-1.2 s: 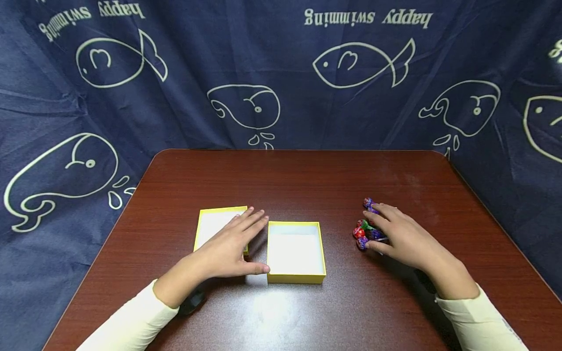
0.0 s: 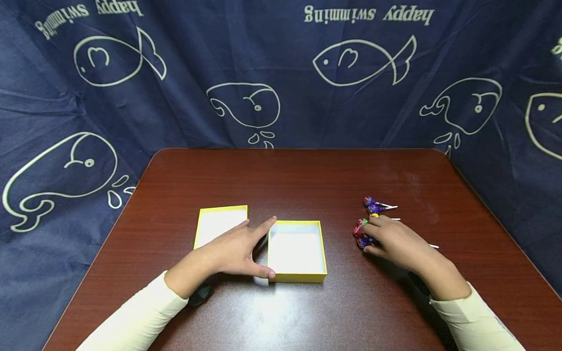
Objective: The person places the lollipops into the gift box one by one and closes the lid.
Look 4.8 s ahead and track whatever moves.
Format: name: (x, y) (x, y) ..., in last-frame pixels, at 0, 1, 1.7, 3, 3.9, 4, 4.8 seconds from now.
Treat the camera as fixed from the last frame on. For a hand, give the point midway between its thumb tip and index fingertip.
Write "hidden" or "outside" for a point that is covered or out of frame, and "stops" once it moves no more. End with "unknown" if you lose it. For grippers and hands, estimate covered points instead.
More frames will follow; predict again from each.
purple lollipop: (363, 242) (360, 240) (345, 234) (296, 236) (279, 251) (279, 251) (278, 264)
right hand: (368, 244) (365, 242) (348, 239) (301, 240) (285, 252) (285, 253) (285, 258)

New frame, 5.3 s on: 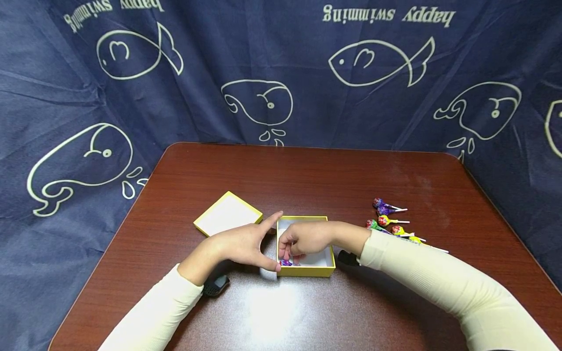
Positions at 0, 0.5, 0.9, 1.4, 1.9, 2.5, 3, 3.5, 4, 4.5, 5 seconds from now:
red lollipop: (368, 233) (368, 233) (368, 233) (368, 233) (368, 233) (367, 233) (367, 232) (363, 226) (345, 223) (324, 224) (300, 235)
right hand: (295, 257) (302, 242) (322, 224) (356, 224) (375, 229) (372, 234) (371, 235) (367, 229) (351, 227) (330, 228) (307, 238)

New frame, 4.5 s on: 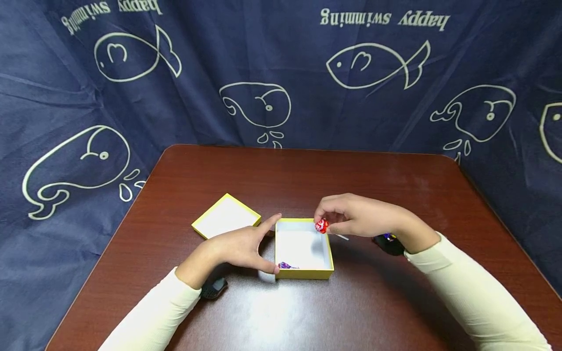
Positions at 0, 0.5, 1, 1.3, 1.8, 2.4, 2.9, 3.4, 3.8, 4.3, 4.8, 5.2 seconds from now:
red lollipop: (322, 226) (299, 237) (294, 254) (295, 259) stops
right hand: (328, 230) (305, 240) (302, 257) (302, 261) (302, 264) (300, 255) (326, 234) (365, 233) (382, 234) (384, 239) stops

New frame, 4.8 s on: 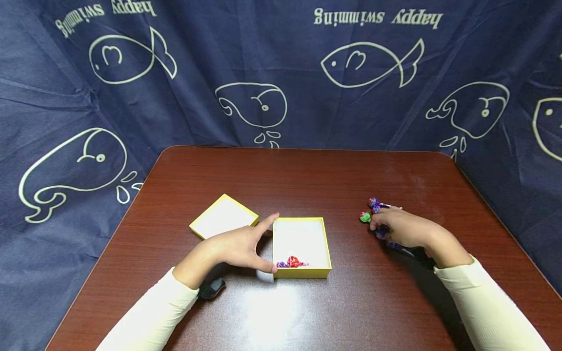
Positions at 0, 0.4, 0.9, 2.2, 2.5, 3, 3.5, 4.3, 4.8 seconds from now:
purple lollipop: (380, 234) (379, 234) (372, 232) (324, 226) (308, 228) (289, 239) (284, 248) (282, 255) (283, 256)
right hand: (384, 237) (381, 236) (373, 235) (328, 230) (313, 232) (295, 242) (290, 251) (287, 256) (286, 252)

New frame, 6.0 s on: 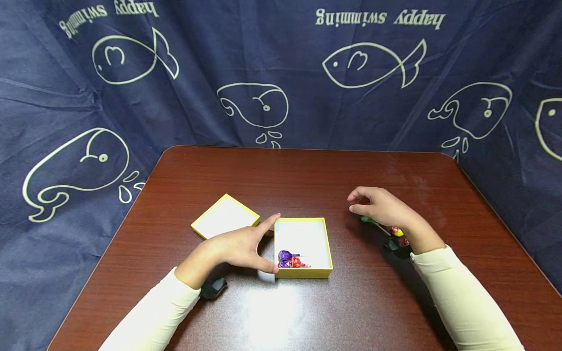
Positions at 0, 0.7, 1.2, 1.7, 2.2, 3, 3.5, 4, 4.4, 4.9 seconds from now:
green lollipop: (365, 218) (365, 218) (365, 216) (361, 214) (345, 211) (313, 222) (296, 233) (292, 243) stops
right hand: (355, 207) (367, 214) (367, 218) (364, 217) (348, 215) (316, 225) (299, 238) (297, 246) stops

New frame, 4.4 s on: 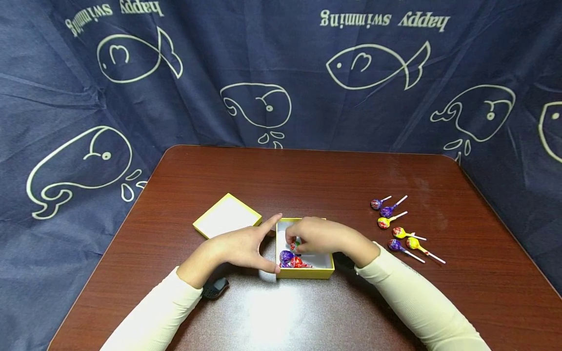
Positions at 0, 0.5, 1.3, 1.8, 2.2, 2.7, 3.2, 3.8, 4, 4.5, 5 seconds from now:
yellow lollipop: (384, 222) (384, 222) (384, 222) (384, 222) (384, 222) (384, 222) (384, 223) (378, 223) (373, 222) (362, 220) (345, 219)
right hand: (300, 250) (301, 251) (301, 245) (323, 227) (357, 219) (383, 218) (385, 223) (381, 226) (376, 224) (364, 223) (349, 223)

